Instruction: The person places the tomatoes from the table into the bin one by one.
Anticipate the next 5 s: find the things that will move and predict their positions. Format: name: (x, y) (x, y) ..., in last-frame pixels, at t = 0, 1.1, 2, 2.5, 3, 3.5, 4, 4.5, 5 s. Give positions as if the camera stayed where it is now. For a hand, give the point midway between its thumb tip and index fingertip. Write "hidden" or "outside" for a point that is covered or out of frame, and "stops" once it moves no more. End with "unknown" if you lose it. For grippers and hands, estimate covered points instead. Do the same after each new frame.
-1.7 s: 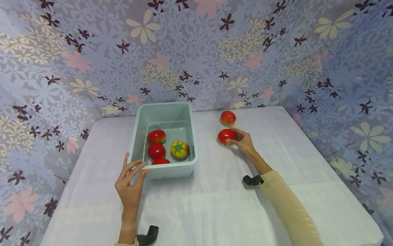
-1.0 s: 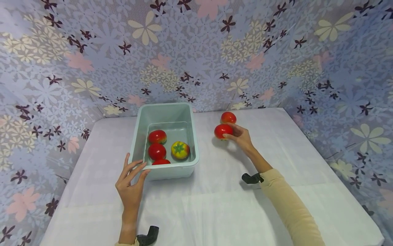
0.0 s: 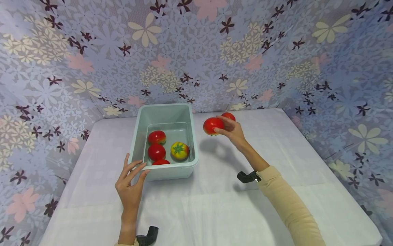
red and yellow tomato: (213, 126) (193, 131) (180, 161) stops
right hand: (221, 123) (201, 128) (204, 127) (214, 118) (223, 114) (231, 113) (237, 117) (239, 122) (238, 122)

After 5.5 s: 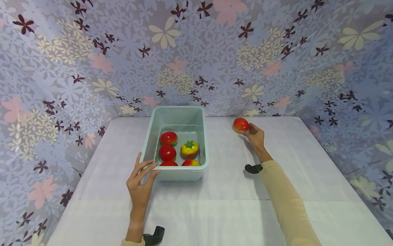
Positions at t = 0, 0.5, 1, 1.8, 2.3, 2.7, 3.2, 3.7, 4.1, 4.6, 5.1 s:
red and yellow tomato: (241, 126) (240, 125) (241, 125) (242, 121) (243, 114) (243, 114) (238, 113) (230, 113) (223, 113) (212, 113) (200, 116)
right hand: (250, 127) (249, 127) (249, 127) (250, 123) (252, 117) (252, 116) (248, 116) (240, 115) (233, 115) (224, 116) (213, 118)

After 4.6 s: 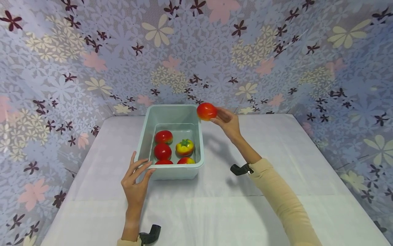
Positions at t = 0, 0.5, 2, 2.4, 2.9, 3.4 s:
red and yellow tomato: (206, 111) (195, 114) (190, 116) (182, 129) stops
right hand: (218, 114) (208, 116) (204, 118) (204, 118) (204, 120) (209, 121)

